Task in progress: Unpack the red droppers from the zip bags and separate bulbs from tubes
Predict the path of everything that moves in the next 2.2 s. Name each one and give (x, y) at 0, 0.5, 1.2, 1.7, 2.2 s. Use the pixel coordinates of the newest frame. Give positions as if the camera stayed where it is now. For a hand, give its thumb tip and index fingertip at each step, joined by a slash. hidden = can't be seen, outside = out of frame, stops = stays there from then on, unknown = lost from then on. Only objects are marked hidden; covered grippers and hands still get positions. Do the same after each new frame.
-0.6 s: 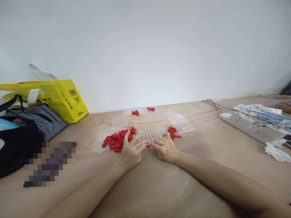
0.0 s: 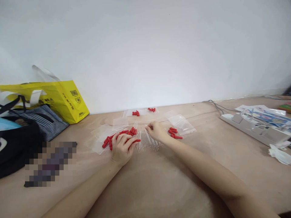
left hand: (137, 141)/(137, 140) (134, 139)/(133, 138) (141, 133)/(137, 135) (140, 134)/(135, 139) (135, 126)/(132, 128)
right hand: (147, 127)/(147, 131) (140, 131)/(140, 133) (167, 132)/(166, 129) (172, 147)/(177, 142) (159, 154)/(167, 146)

